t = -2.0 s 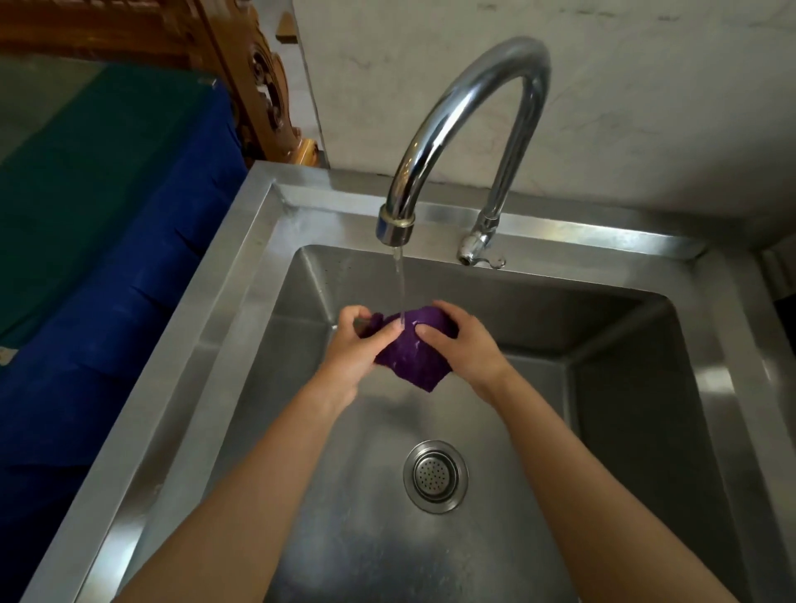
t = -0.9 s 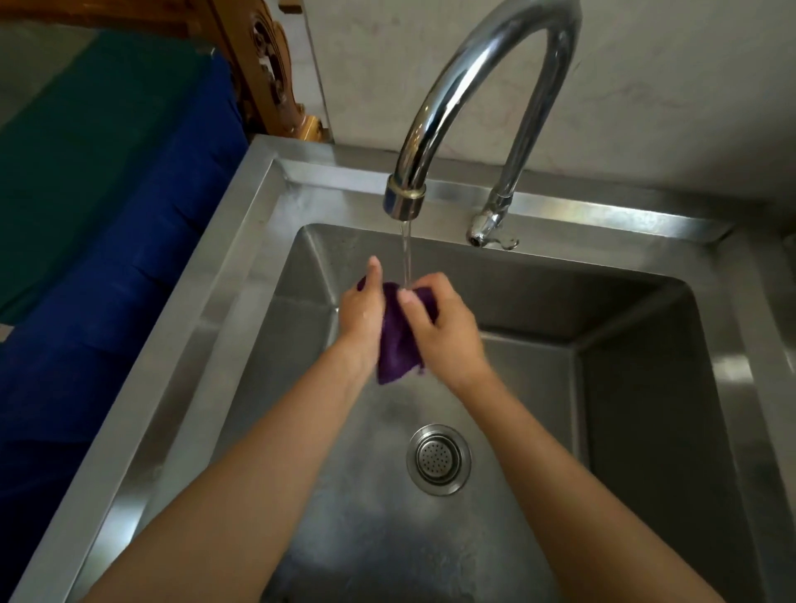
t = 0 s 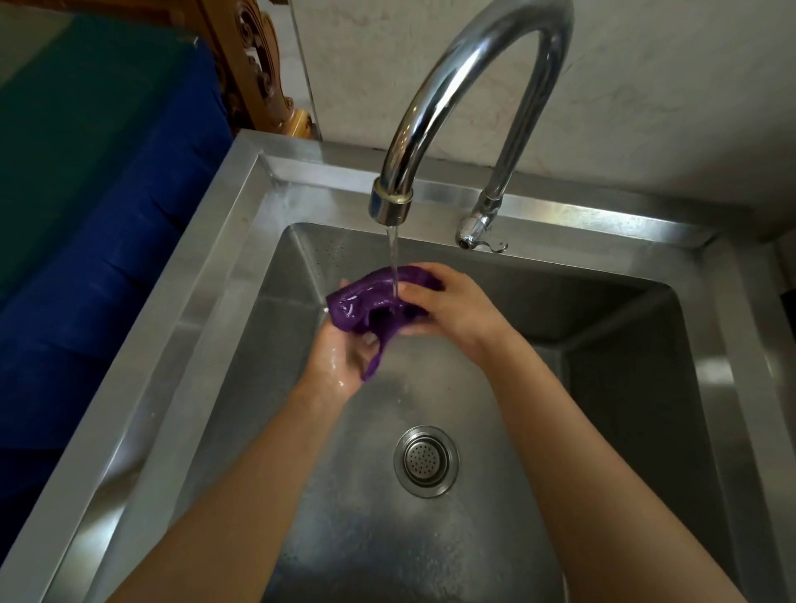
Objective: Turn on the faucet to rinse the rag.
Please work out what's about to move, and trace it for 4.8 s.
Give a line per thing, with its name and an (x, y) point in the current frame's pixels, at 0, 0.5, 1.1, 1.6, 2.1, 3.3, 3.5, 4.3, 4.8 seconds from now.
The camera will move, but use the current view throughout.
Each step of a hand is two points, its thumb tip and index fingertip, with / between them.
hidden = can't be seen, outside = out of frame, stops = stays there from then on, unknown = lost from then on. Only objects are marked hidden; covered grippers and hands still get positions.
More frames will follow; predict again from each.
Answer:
purple rag: (377, 306) (398, 322) (397, 342) (382, 333) (402, 349) (394, 369) (401, 375) (404, 367) (394, 356)
left hand: (361, 288)/(389, 288) (372, 262)/(391, 281) (396, 281)/(421, 302) (364, 287)/(388, 298) (373, 320)/(401, 330) (383, 339)/(398, 344) (397, 345)/(408, 358) (387, 344)/(390, 342) (375, 332)/(392, 333)
right hand: (397, 284)/(397, 276) (398, 275)/(402, 273) (382, 259)/(396, 293) (373, 305)/(368, 289) (404, 295)/(406, 319) (394, 339)/(391, 337) (408, 323)/(406, 338) (426, 335)/(427, 349) (397, 331)/(395, 332)

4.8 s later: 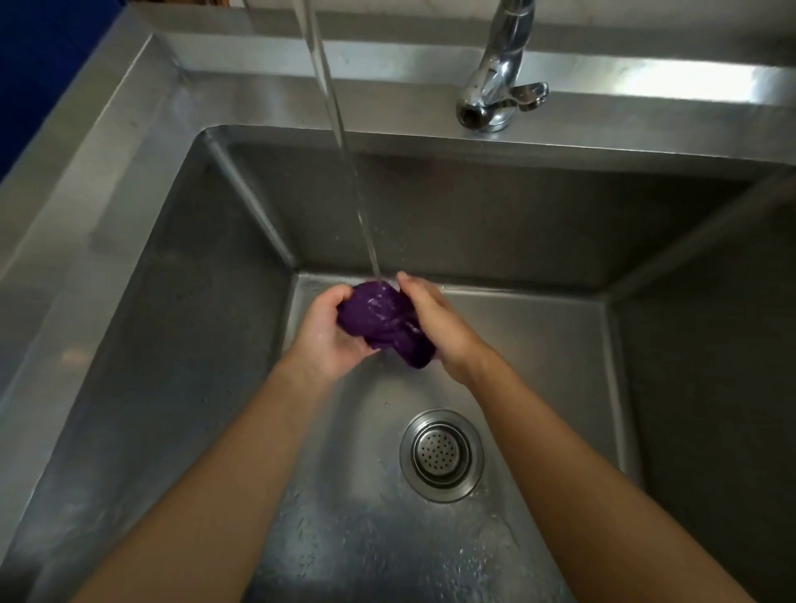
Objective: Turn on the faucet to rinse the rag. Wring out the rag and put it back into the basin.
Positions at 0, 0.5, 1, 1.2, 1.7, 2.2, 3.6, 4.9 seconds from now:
purple rag: (386, 320) (381, 344) (379, 346) (367, 340) (403, 337) (395, 337) (395, 302) (419, 338)
chrome faucet lever handle: (527, 96) (527, 96) (527, 96) (527, 96) (527, 96) (527, 96) (521, 118) (526, 125)
left hand: (358, 290)/(380, 290) (373, 308)/(389, 321) (374, 314)/(388, 331) (359, 300)/(378, 312) (374, 302)/(378, 294) (384, 272)/(423, 286) (392, 265)/(404, 274) (400, 288)/(421, 301)
right hand: (385, 283)/(384, 288) (389, 278)/(393, 299) (390, 283)/(384, 306) (369, 302)/(377, 303) (418, 297)/(410, 303) (394, 267)/(391, 257) (541, 100)/(490, 136) (403, 310)/(398, 266)

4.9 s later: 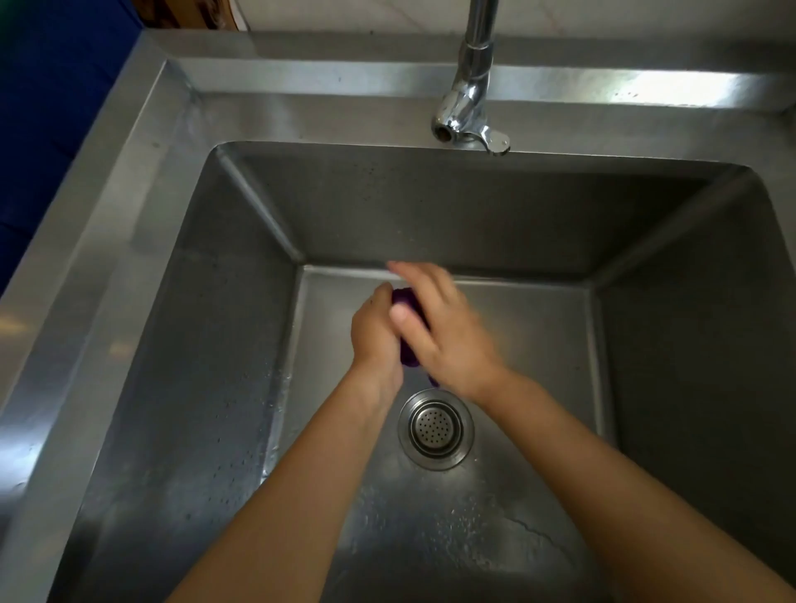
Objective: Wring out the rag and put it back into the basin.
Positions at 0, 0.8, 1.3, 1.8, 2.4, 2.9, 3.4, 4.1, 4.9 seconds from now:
purple rag: (408, 326) (402, 326) (391, 318) (391, 304) (401, 323) (396, 328) (393, 324) (397, 327) (410, 311)
left hand: (392, 281)/(411, 293) (380, 276)/(414, 302) (384, 281)/(398, 303) (352, 276)/(389, 304) (374, 279)/(395, 319) (374, 292)/(392, 322) (356, 278)/(401, 322) (367, 271)/(388, 331) (387, 253)/(388, 288)
right hand: (390, 303)/(388, 264) (409, 271)/(410, 294) (357, 327)/(366, 271) (404, 265)/(400, 292) (419, 277)/(407, 298) (366, 346)/(368, 286) (399, 286)/(401, 305) (410, 279)/(400, 310) (421, 273)/(406, 300)

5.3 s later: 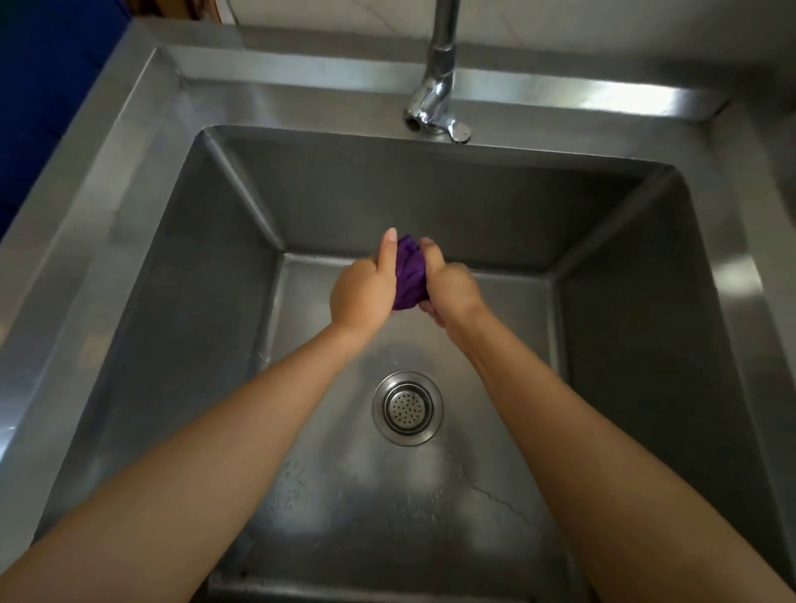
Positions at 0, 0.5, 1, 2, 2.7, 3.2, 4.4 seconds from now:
purple rag: (409, 274) (484, 293) (592, 352) hidden hidden hidden outside
left hand: (387, 225)/(392, 265) (480, 256)/(487, 279) (574, 342)/(596, 322) unknown
right hand: (422, 236)/(414, 287) (516, 244)/(492, 277) (636, 330)/(614, 297) unknown

